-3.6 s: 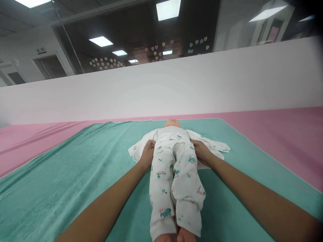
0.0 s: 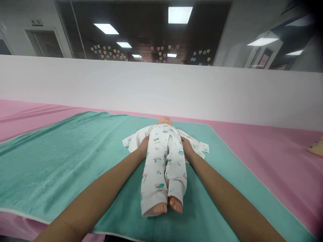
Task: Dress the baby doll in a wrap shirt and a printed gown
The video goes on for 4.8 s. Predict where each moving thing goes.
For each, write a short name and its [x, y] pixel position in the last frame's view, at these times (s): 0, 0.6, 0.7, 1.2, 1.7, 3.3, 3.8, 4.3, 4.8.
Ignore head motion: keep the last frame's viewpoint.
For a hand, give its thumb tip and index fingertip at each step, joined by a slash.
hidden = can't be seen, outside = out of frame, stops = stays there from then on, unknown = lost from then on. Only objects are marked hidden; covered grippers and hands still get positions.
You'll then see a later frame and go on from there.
white printed baby pants: [165, 163] [166, 160] [164, 161] [163, 170] [163, 175] stops
white printed baby shirt: [165, 128] [165, 128] [165, 128] [165, 128] [165, 128] [160, 134] [164, 134] [165, 133] [160, 140]
left hand: [156, 139]/[159, 138] [164, 218]/[169, 200] [160, 212]/[164, 205] [157, 237]/outside [151, 168]/[154, 175] [145, 142]/[146, 142] [148, 132]/[150, 130] [170, 147]/[176, 144] [158, 149]/[160, 144]

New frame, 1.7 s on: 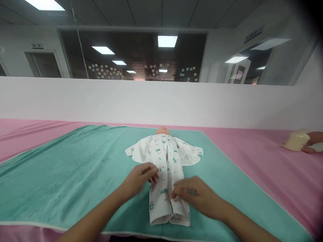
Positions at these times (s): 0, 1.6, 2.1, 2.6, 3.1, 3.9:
white printed baby shirt: [163, 139] [160, 141] [164, 140] [165, 139] [160, 146] [162, 144]
left hand: [156, 168]/[159, 174] [147, 149]/[147, 149] [150, 139]/[151, 138] [170, 151]/[175, 148] [160, 154]/[161, 149] [154, 155]/[158, 156]
right hand: [175, 186]/[172, 193] [162, 156]/[157, 153] [168, 156]/[169, 149] [174, 149]/[169, 145] [154, 138]/[158, 133] [166, 133]/[165, 136]

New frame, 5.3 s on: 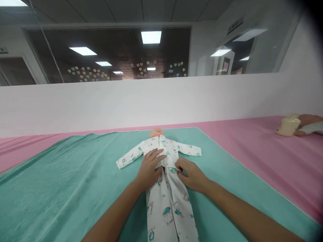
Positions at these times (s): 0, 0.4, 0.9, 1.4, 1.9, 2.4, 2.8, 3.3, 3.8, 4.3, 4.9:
left hand: [158, 165]/[167, 158] [164, 165]/[168, 166] [154, 152]/[156, 163] [155, 136]/[156, 139] [156, 136]/[157, 138] [156, 137]/[156, 138] [156, 137]/[156, 139] [155, 138]/[154, 136] stops
right hand: [182, 171]/[181, 174] [177, 154]/[175, 157] [156, 138]/[159, 141] [160, 135]/[159, 137] [160, 134]/[159, 138] [160, 136]/[158, 138] [159, 137]/[157, 137] [157, 137]/[155, 140] [158, 137]/[158, 136] [158, 139]/[157, 137] [157, 138]/[158, 139]

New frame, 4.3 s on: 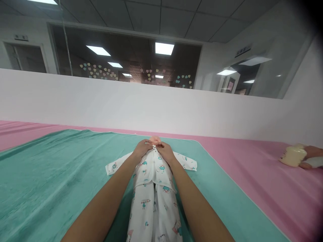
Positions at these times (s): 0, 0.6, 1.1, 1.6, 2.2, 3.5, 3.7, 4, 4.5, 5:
left hand: [154, 147]/[152, 143] [155, 146]/[153, 144] [152, 147]/[156, 146] [151, 149]/[155, 150] [154, 156]/[155, 156] [157, 153]/[154, 156] [156, 152]/[155, 154] [156, 153]/[155, 154] [155, 158]/[156, 155] [153, 156]/[154, 153]
right hand: [155, 148]/[155, 146] [155, 147]/[156, 148] [160, 148]/[154, 149] [157, 153]/[157, 155] [158, 155]/[160, 159] [158, 156]/[158, 159] [157, 156]/[158, 160] [158, 155]/[157, 158] [157, 158]/[159, 155] [157, 158]/[159, 154]

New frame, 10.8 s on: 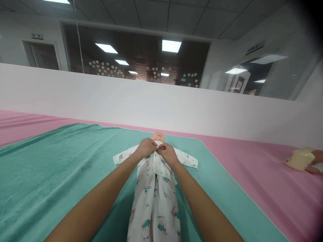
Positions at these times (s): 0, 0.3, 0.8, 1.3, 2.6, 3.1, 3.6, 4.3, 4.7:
left hand: [155, 149]/[155, 152] [155, 148]/[156, 150] [155, 149]/[154, 151] [157, 149]/[154, 151] [154, 154]/[156, 156] [158, 161]/[156, 161] [158, 158]/[158, 161] stops
right hand: [158, 150]/[159, 150] [158, 150]/[159, 150] [157, 150]/[158, 151] [158, 149]/[158, 151] [157, 157]/[160, 157] [160, 156]/[163, 163] [160, 155]/[161, 164] [159, 158]/[159, 164] [157, 163]/[160, 159]

